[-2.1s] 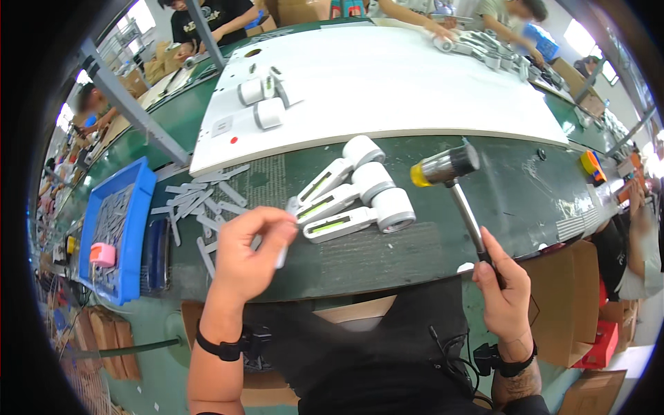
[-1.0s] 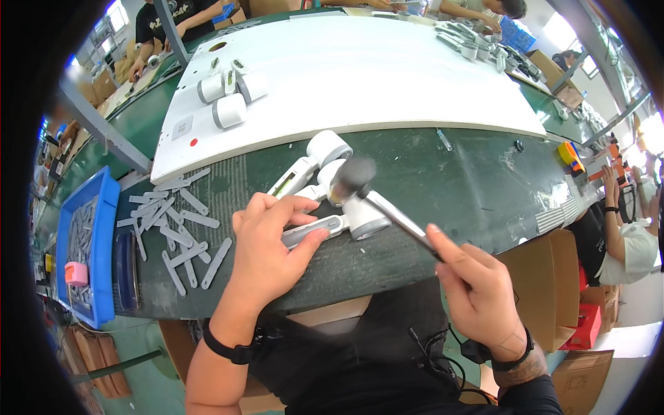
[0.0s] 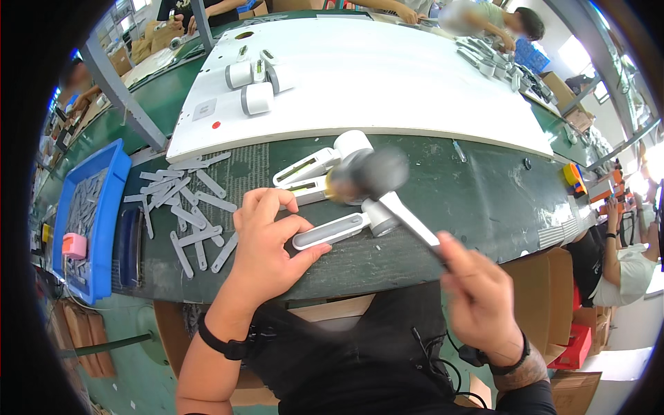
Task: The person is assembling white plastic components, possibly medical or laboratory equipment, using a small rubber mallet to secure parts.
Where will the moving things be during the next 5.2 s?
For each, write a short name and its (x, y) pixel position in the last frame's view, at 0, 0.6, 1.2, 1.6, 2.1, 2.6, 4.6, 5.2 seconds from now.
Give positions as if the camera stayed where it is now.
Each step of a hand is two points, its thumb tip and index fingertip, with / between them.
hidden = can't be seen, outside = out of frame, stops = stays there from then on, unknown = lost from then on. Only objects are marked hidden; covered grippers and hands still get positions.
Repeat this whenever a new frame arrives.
rubber mallet with black and yellow head: (386, 197) (349, 215) (473, 167) (438, 195) (426, 190) (406, 177) (386, 206) (402, 176)
white handheld fan body: (358, 222) (355, 224) (399, 219) (394, 49) (394, 49) (394, 49) (394, 49) hidden
white handheld fan body: (316, 189) (316, 189) (316, 189) (316, 189) (316, 189) (340, 183) (330, 210) (325, 214)
gray plastic cover strip: (329, 231) (327, 235) (360, 222) hidden hidden hidden hidden hidden
gray plastic cover strip: hidden hidden hidden (216, 199) (271, 185) (315, 186) (316, 219) (318, 226)
left hand: (321, 254)/(305, 238) (324, 253)/(307, 236) (359, 240)/(348, 216) (222, 210)/(218, 200) (270, 195)/(271, 181) (313, 189)/(318, 180) (319, 229)/(317, 218) (306, 246)/(294, 229)
right hand: (442, 274)/(433, 232) (424, 284)/(405, 241) (485, 260)/(490, 220) (466, 264)/(467, 229) (453, 262)/(455, 226) (442, 248)/(442, 213) (437, 278)/(429, 235) (446, 264)/(446, 217)

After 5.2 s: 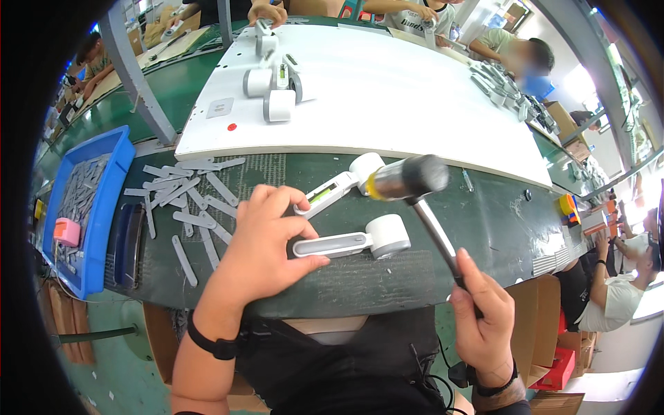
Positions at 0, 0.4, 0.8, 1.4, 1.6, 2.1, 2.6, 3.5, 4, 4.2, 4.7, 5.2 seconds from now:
rubber mallet with black and yellow head: (421, 205) (396, 228) (344, 246) (345, 261) (428, 230) (439, 238) (417, 245) (429, 232) (400, 177) (380, 164) (386, 161) (374, 179)
white handheld fan body: (356, 242) (358, 247) (356, 249) (362, 255) (369, 268) (439, 58) (439, 58) hidden hidden hidden hidden hidden
gray plastic cover strip: hidden hidden hidden hidden (235, 259) (241, 247) (280, 216) (324, 188) (324, 189) (319, 192) (324, 192) (325, 192)
left hand: (316, 263)/(306, 245) (327, 265)/(314, 248) (326, 264)/(308, 244) (331, 262)/(313, 243) (340, 266)/(322, 256) (243, 231)/(233, 223) (275, 202)/(275, 200) (321, 181)/(323, 172) (327, 187)/(324, 175) (325, 189)/(321, 180) (335, 192)/(324, 187) (337, 189)/(321, 172)
right hand: (454, 291)/(460, 249) (432, 299)/(424, 265) (410, 300)/(398, 266) (413, 310)/(396, 277) (457, 303)/(459, 268) (465, 300)/(467, 270) (449, 301)/(453, 271) (456, 289)/(461, 258) (442, 248)/(442, 211) (426, 238)/(421, 199) (427, 234)/(423, 196) (424, 235)/(414, 202)

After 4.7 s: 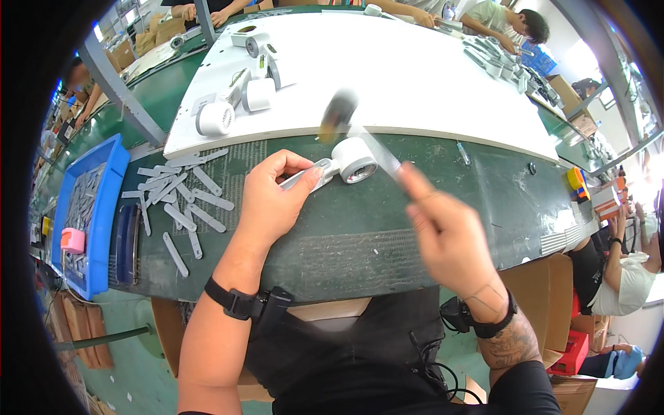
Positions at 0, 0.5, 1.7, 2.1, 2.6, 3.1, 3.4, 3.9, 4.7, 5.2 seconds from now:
rubber mallet with black and yellow head: (361, 135) (354, 157) (344, 147) (310, 200) (338, 160) (346, 177) (337, 174) (483, 160) (483, 175) (481, 177)
white handheld fan body: (329, 169) (331, 170) (329, 177) (331, 176) (331, 178) (331, 182) (329, 179) (333, 193) (412, 33) (412, 33)
white handheld fan body: hidden hidden hidden hidden (418, 146) (418, 146) (418, 146) (418, 146) (416, 148) (336, 205)
gray plastic cover strip: (305, 174) (306, 174) (306, 185) (310, 182) (306, 188) (308, 192) (305, 189) (310, 208) hidden hidden
left hand: (319, 174)/(309, 170) (320, 171)/(304, 155) (304, 205)/(293, 193) (303, 205)/(288, 194) (313, 209)/(291, 190) (306, 210)/(290, 202) (305, 212)/(287, 203) (292, 218)/(284, 206) (379, 158)/(394, 124) (293, 234)/(307, 201)
right hand: (414, 210)/(403, 168) (412, 212)/(398, 177) (402, 224)/(389, 180) (380, 248)/(356, 214) (399, 233)/(383, 190) (417, 235)/(396, 192) (397, 244)/(382, 202) (496, 220)/(503, 192) (499, 224)/(508, 200) (502, 227)/(507, 206)

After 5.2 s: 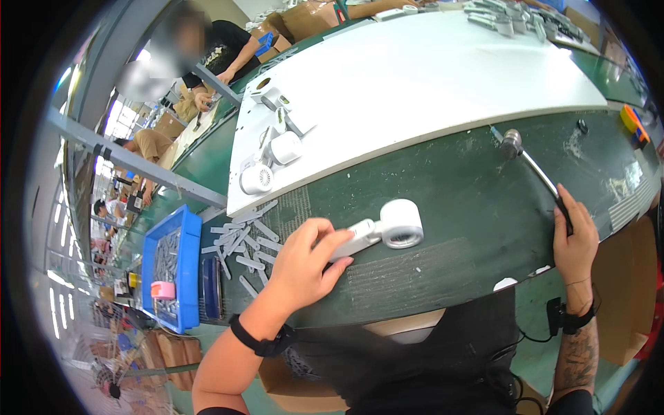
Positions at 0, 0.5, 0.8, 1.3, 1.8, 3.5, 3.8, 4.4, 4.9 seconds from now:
rubber mallet with black and yellow head: (526, 158) (522, 159) (523, 170) (354, 347) (347, 333) (461, 256) (459, 257) (467, 260) (388, 349)
white handheld fan body: (371, 232) (375, 242) (378, 246) (357, 254) (349, 259) (364, 295) stops
bunch of three white fan bodies: (274, 145) (274, 145) (274, 145) (274, 145) (274, 145) (316, 152) (304, 136) (365, 185) (345, 243)
left hand: (345, 263)/(347, 233) (327, 255)/(321, 242) (340, 268)/(332, 260) (348, 275)/(345, 265) (349, 276)/(338, 272) (306, 197)/(295, 151) (293, 163)/(293, 126) (368, 225)/(342, 187) (310, 237)/(308, 219)
right hand: (562, 209)/(561, 184) (559, 210)/(559, 186) (557, 213)/(563, 188) (363, 289)/(362, 274) (371, 283)/(373, 264) (511, 231)/(522, 234) (509, 234)/(520, 237) (513, 234)/(525, 237) (409, 268)/(400, 243)

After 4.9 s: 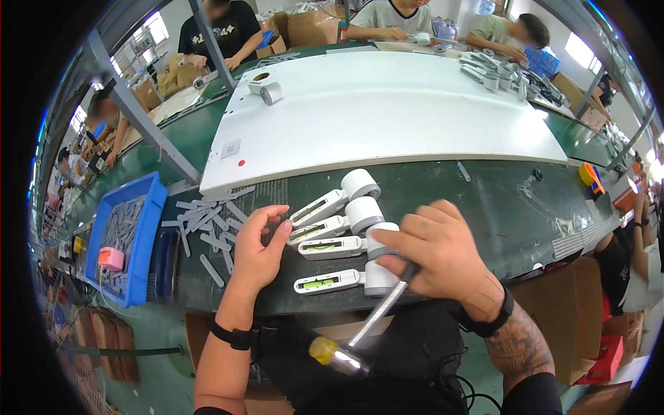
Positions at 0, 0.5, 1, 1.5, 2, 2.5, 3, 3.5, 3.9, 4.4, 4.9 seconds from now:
rubber mallet with black and yellow head: (360, 334) (311, 303) (311, 310) (303, 308) (325, 327) (326, 319) (313, 275) (354, 252) (356, 259) (314, 274) (371, 263)
bunch of three white fan bodies: (344, 222) (326, 227) (322, 229) (319, 230) (335, 226) (334, 224) (322, 226) (341, 228) (353, 225) (332, 224) (334, 226)
left hand: (288, 225)/(287, 208) (297, 242)/(292, 224) (299, 256)/(296, 243) (302, 250)/(298, 240) (311, 264)/(317, 251) (311, 265)/(311, 251) (305, 230)/(309, 216) (328, 226)/(330, 212) (334, 228)/(338, 210) (307, 232)/(314, 216) (328, 277)/(316, 225)
right hand: (385, 260)/(382, 236) (349, 250)/(329, 238) (339, 255)/(324, 237) (338, 256)/(324, 235) (353, 274)/(343, 256) (357, 261)/(357, 243) (350, 223)/(332, 212) (364, 208)/(354, 194) (369, 209)/(356, 193) (341, 222)/(339, 208) (415, 231)/(398, 213)

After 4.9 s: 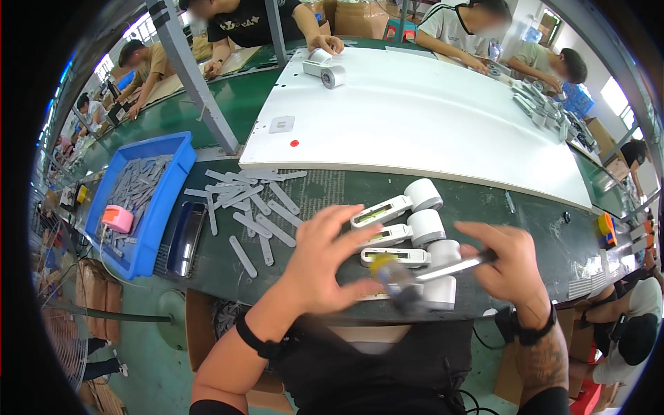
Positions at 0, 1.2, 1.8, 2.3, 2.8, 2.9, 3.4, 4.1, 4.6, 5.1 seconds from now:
rubber mallet with black and yellow head: (423, 277) (533, 286) (489, 294) (467, 276) (441, 288) (451, 280) (484, 266) (449, 276) (414, 302) (431, 280)
white handheld fan body: (427, 295) (427, 295) (437, 283) (436, 284) (433, 285) (430, 284) (431, 284) (430, 286) (422, 285) (417, 287)
gray plastic cover strip: (266, 247) (268, 251) (413, 277) (412, 279) (398, 285) (398, 283) (401, 285) (399, 285) (388, 286) (390, 287)
left hand: (379, 285)/(376, 228) (258, 255)/(263, 248) (405, 281)/(412, 273) (403, 283)/(411, 272) (404, 285)/(402, 278) (400, 284)/(395, 278) (408, 286)/(400, 284) (399, 295)/(391, 283) (381, 296)/(371, 282) (373, 303)/(361, 284)
right hand: (471, 254)/(461, 233) (523, 294)/(525, 285) (500, 337)/(503, 317) (494, 333)/(500, 296) (482, 338)/(482, 304) (490, 337)/(492, 300) (501, 336)/(512, 296) (483, 336)/(482, 301) (465, 349)/(458, 313) (471, 339)/(467, 302)

